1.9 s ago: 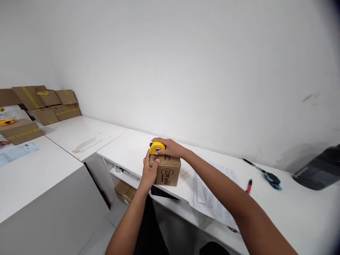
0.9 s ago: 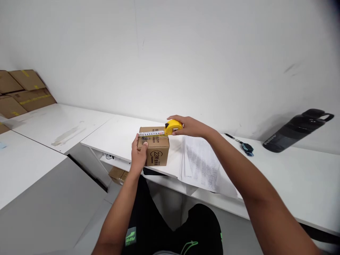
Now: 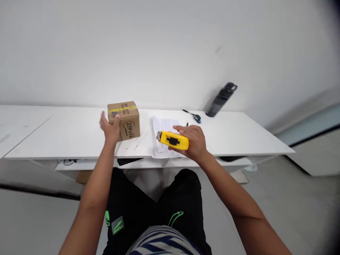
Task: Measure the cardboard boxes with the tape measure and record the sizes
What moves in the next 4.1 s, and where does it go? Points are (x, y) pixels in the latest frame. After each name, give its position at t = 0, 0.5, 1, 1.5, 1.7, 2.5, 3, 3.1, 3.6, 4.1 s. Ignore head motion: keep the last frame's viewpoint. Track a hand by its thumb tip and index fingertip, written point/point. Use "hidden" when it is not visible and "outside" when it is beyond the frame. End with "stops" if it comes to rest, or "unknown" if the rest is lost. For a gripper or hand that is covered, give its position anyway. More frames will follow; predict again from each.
yellow tape measure: (174, 140) (190, 136) (185, 139) (185, 138) (185, 138) (185, 139) (185, 139) (185, 139) (186, 143) (186, 145)
red and black pen: (187, 125) (187, 125) (189, 129) (190, 128) (194, 126) stops
left hand: (119, 117)/(103, 112) (195, 139)/(193, 136) (190, 143)/(188, 140) (188, 142)/(189, 135) (188, 142)/(189, 134) (190, 142)/(187, 137) (190, 142)/(187, 137) (190, 142)/(187, 138) (190, 147)/(189, 144) (189, 149)/(191, 146)
right hand: (167, 150)/(171, 134) (202, 143)/(189, 136) (191, 121)/(188, 122) (190, 118)/(187, 119) (186, 118)/(184, 122) (181, 125)/(182, 131) stops

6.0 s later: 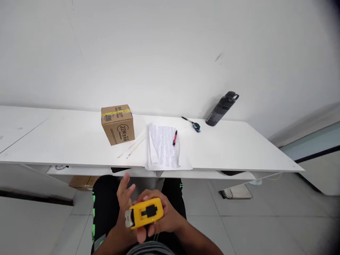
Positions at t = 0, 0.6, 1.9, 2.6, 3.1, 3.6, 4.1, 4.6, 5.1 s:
small cardboard box with yellow tape: (118, 125) (118, 125) (121, 132) (122, 131) (122, 132) (117, 135) stops
yellow tape measure: (145, 213) (167, 217) (99, 114) (136, 114) (117, 112) (112, 113) (106, 114) (124, 127) (122, 128)
left hand: (162, 220)/(152, 177) (177, 237)/(153, 193) (103, 123)/(97, 120) (106, 122)/(103, 119) (105, 122)/(102, 118) (90, 119)/(75, 120) (97, 122)/(99, 125) (98, 124)/(100, 126) (94, 124)/(97, 126)
right hand: (151, 249)/(144, 200) (171, 225)/(156, 225) (102, 121)/(95, 110) (136, 120)/(134, 110) (116, 119)/(116, 108) unknown

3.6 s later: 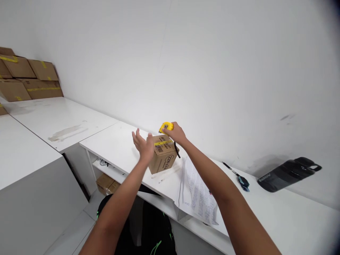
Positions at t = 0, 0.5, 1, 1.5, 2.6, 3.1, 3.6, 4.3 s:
small cardboard box with yellow tape: (163, 154) (160, 154) (160, 154) (159, 154) (149, 160) (150, 161) (150, 161) (148, 159)
yellow tape measure: (166, 135) (162, 135) (174, 151) (172, 151) (154, 141) (139, 144) (158, 147) (161, 148)
left hand: (151, 136)/(140, 132) (151, 138)/(151, 141) (151, 139)/(151, 141) (150, 139)/(149, 141) (133, 148)/(132, 149) (140, 153)/(134, 145) (139, 154)/(136, 147) (139, 153)/(137, 146)

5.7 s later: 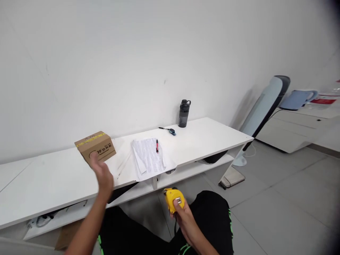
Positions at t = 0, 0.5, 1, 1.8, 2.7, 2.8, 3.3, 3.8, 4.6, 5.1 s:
yellow tape measure: (174, 200) (160, 168) (162, 157) (164, 162) (164, 162) (164, 162) (164, 162) (164, 162) (162, 159) (161, 157)
red and black pen: (157, 146) (157, 146) (162, 147) (170, 141) (169, 143) (169, 143) (169, 143) (169, 142) (170, 143) (157, 145)
right hand: (173, 198)/(172, 192) (168, 166)/(164, 162) (159, 142)/(157, 139) (162, 138)/(161, 145) (160, 142)/(162, 148) (160, 142)/(163, 148) (160, 142)/(163, 148) (161, 142)/(164, 147) (162, 141)/(164, 147) (163, 144)/(161, 140)

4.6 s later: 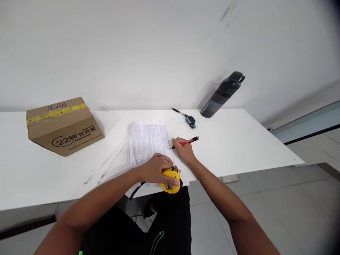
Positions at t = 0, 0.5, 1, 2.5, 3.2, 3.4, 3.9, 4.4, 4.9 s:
small cardboard box with yellow tape: (65, 127) (65, 127) (65, 127) (91, 173) (87, 163) (85, 164) (88, 165) (88, 171) (89, 167)
yellow tape measure: (170, 173) (169, 169) (80, 196) outside (105, 160) (97, 159) (28, 151) (36, 145) (64, 176)
red and black pen: (185, 142) (163, 136) (156, 137) stops
right hand: (174, 138)/(175, 147) (173, 139)/(170, 132) (83, 227)/(95, 163) (3, 199)/(9, 177) (105, 177)/(104, 159) (96, 178)/(100, 157) (16, 167)/(53, 151) (22, 156)/(48, 137) (53, 192)/(73, 162)

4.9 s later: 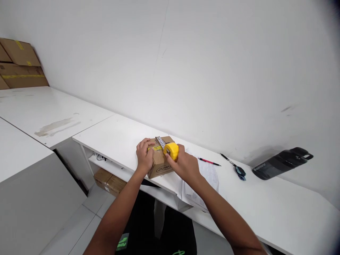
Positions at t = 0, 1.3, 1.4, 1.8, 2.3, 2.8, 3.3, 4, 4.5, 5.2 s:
small cardboard box with yellow tape: (160, 157) (158, 157) (156, 156) (152, 155) (145, 164) (149, 165) (151, 168) (150, 167) (152, 162) (152, 160)
yellow tape measure: (171, 151) (159, 132) (160, 131) (164, 131) (143, 142) (141, 140) (149, 141) (150, 141) (183, 164) (198, 175)
left hand: (150, 149)/(154, 145) (147, 152)/(151, 147) (147, 152)/(150, 147) (136, 156)/(139, 151) (123, 158)/(128, 155) (140, 156)/(131, 143) (139, 151)/(139, 145) (141, 152)/(143, 141) (139, 151)/(142, 143) (140, 149)/(142, 141)
right hand: (167, 155)/(175, 147) (156, 136)/(163, 132) (157, 133)/(164, 132) (165, 127)/(165, 132) (144, 150)/(146, 140) (139, 146)/(142, 135) (147, 147)/(153, 141) (148, 148)/(155, 144) (181, 171)/(188, 169) (197, 182)/(203, 179)

